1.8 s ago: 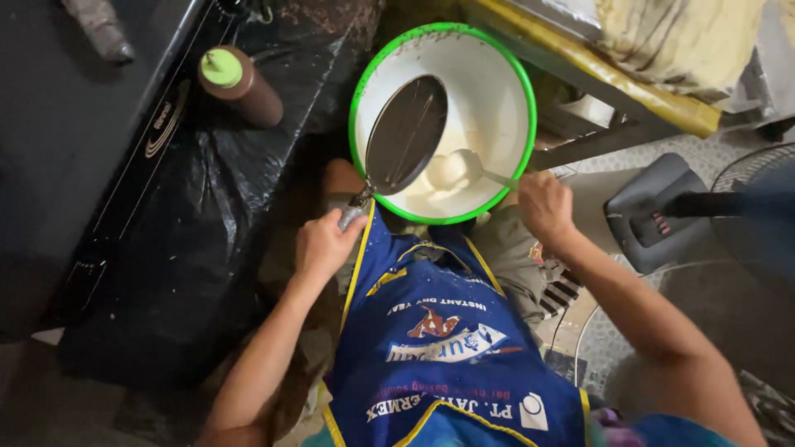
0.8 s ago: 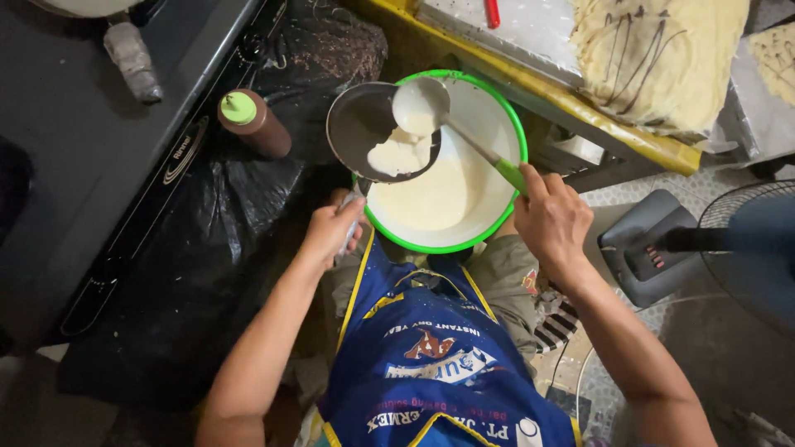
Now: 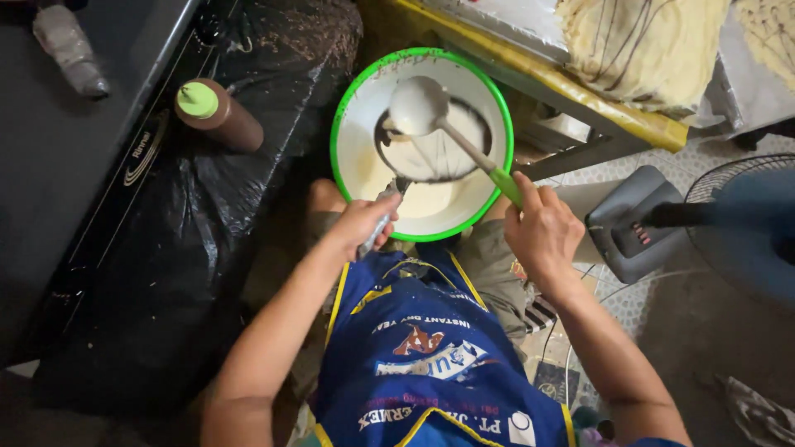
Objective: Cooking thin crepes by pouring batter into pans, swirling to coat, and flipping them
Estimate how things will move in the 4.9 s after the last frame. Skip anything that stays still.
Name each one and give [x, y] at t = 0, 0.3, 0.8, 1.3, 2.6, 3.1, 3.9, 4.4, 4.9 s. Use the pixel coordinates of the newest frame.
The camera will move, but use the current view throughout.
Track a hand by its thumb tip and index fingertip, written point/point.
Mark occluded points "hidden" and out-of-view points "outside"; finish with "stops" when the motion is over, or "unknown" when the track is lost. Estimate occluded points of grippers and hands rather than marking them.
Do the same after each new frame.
dark frying pan with grey wrapped handle: [432, 139] [443, 159] [458, 144] [399, 122] [373, 155] outside hidden hidden hidden
ladle with green handle: [462, 143] [472, 147] [481, 133] [476, 156] hidden [468, 235] stops
left hand: [399, 196]/[395, 218] [399, 226]/[387, 240] [424, 245]/[418, 256] [371, 211]/[361, 223] [303, 241]/[311, 237] [65, 302]/[94, 304] unknown
right hand: [515, 208]/[517, 174] [514, 210]/[519, 180] [532, 204]/[534, 174] [525, 215]/[533, 193] [5, 320]/[45, 330] outside [606, 71]/[604, 82] [648, 17]/outside outside

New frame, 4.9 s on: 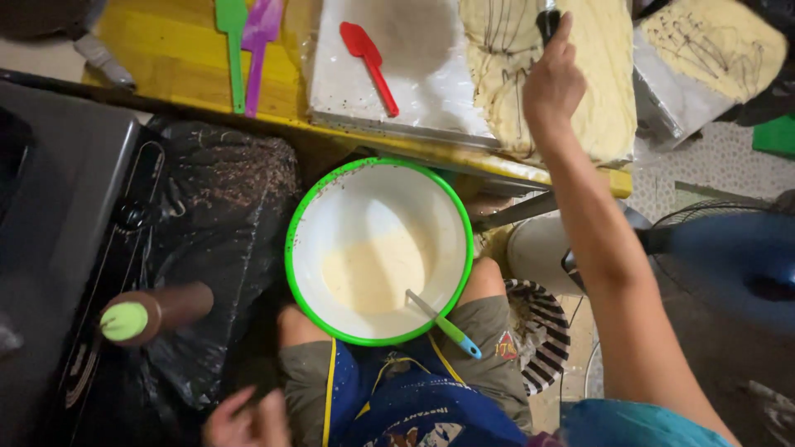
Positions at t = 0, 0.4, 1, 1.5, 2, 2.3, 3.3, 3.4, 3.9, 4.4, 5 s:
green frying pan with black handle: [544, 15] [139, 242] [110, 431] [378, 324] [352, 316] [173, 348] [357, 278] [365, 286] [322, 295] [323, 303] [338, 281]
chocolate squeeze bottle with green cap: [159, 310] [169, 296] [186, 271] [434, 305] [442, 304] [320, 269] [170, 272] stops
right hand: [553, 65]/[568, 19] [316, 332]/[310, 359] [167, 290]/[189, 253] [449, 329]/[429, 289] [430, 334]/[450, 279] [305, 290]/[318, 224] [561, 336]/[559, 326] [551, 334]/[555, 326] [444, 332]/[452, 311] [458, 315]/[457, 308] [508, 331]/[511, 308]

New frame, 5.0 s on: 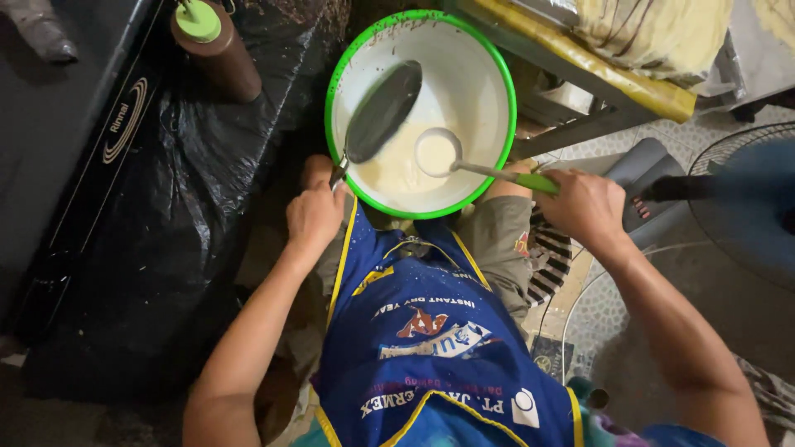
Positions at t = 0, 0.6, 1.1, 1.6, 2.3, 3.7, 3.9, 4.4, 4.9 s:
green frying pan with black handle: [383, 112] [374, 112] [379, 98] [377, 97] [403, 108] [417, 127] [414, 119] [427, 98] [430, 99]
ladle with green handle: [482, 170] [473, 119] [492, 136] [461, 186] [466, 188] [488, 107] [488, 92] [468, 100] [480, 123]
left hand: [344, 183]/[330, 194] [354, 180]/[354, 202] [378, 185]/[385, 206] [366, 190]/[373, 215] [377, 203]/[381, 229] [385, 194]/[384, 216] [384, 195]/[384, 218] [403, 195]/[404, 220] [393, 186]/[390, 210]
right hand: [537, 197]/[545, 181] [530, 170]/[534, 144] [532, 199]/[577, 156] [476, 219]/[490, 186] [558, 250]/[561, 240] [541, 162]/[539, 127] [541, 153]/[538, 116] [526, 163]/[523, 129] [531, 183]/[532, 153]

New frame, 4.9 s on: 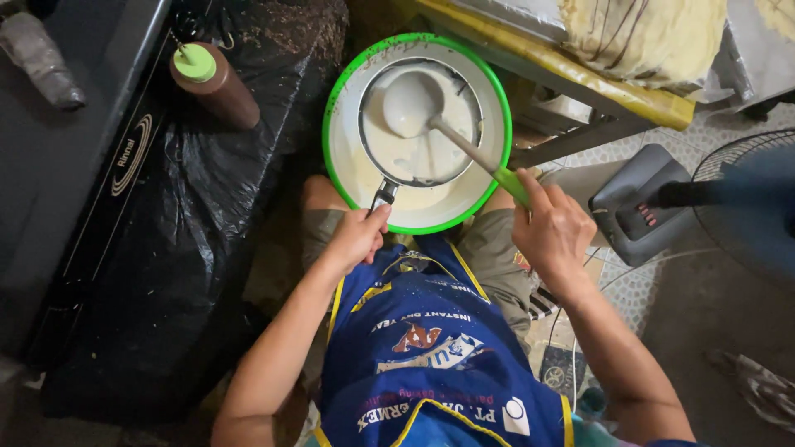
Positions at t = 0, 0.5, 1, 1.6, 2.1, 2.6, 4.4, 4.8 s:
green frying pan with black handle: [420, 122] [393, 128] [435, 144] [427, 140] [396, 145] [302, 9] hidden outside
dark frying pan with grey wrapped handle: [37, 56] [37, 56] [37, 56] [37, 56] [37, 56] outside outside outside
ladle with green handle: [466, 147] [494, 160] [461, 201] [454, 212] [467, 223] stops
left hand: [387, 207]/[385, 230] [357, 199]/[340, 208] [367, 202]/[345, 217] [358, 204]/[340, 215] [374, 208]/[376, 228] [288, 148]/[303, 196] [325, 273]/[324, 288] [370, 257]/[351, 270]
right hand: [521, 202]/[519, 174] [532, 208]/[536, 192] [489, 232]/[483, 220] [471, 236]/[473, 220] [348, 216]/[340, 181] outside [657, 6]/outside outside

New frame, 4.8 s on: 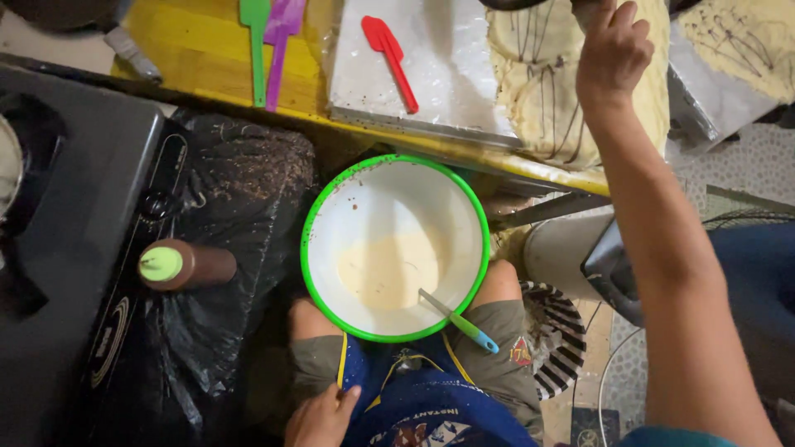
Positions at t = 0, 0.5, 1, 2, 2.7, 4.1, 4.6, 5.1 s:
dark frying pan with grey wrapped handle: [528, 4] [172, 221] [155, 340] [380, 283] outside [361, 268] [342, 262] [394, 251]
ladle with green handle: [456, 319] [456, 319] [456, 319] [456, 319] hidden [420, 309] [407, 282] [422, 305]
chocolate squeeze bottle with green cap: [189, 264] [219, 237] [251, 207] [477, 310] [162, 310] stops
left hand: [358, 386]/[342, 397] [334, 340]/[312, 320] outside [370, 387]/[365, 401] outside [341, 336]/[345, 349] [337, 345]/[355, 356] [380, 321]/[391, 336]
right hand: [616, 30]/[613, 6] [320, 298]/[303, 316] [229, 215]/[251, 175] [456, 342]/[478, 298] [157, 334]/[115, 332] [495, 335]/[485, 305] [486, 318]/[476, 290] [493, 346]/[489, 317]

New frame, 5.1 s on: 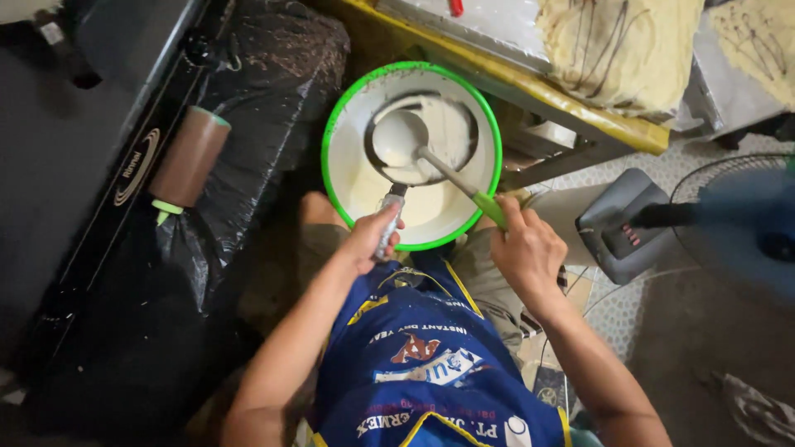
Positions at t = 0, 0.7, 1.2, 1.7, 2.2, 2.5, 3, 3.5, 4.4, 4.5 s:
dark frying pan with grey wrapped handle: [421, 139] [436, 160] [443, 132] [374, 143] [413, 153] [410, 151] [408, 150] [417, 173] [274, 144] [177, 149]
ladle with green handle: [447, 171] [494, 143] [441, 175] [476, 172] [479, 136] [479, 140] [462, 147] [443, 226] [378, 266] hidden
left hand: [396, 204]/[401, 225] [405, 245]/[407, 258] [412, 225]/[405, 240] [355, 225]/[343, 241] [383, 231]/[378, 245] [380, 230]/[376, 243] [377, 231]/[370, 243] [343, 242]/[335, 227] [272, 268]/[271, 258] [224, 282]/[223, 273]
right hand: [502, 228]/[504, 198] [530, 218]/[540, 187] [500, 235]/[501, 208] [516, 229]/[521, 206] [517, 203]/[518, 173] [512, 210]/[517, 178] [497, 212]/[504, 186] [473, 253]/[466, 239] outside outside

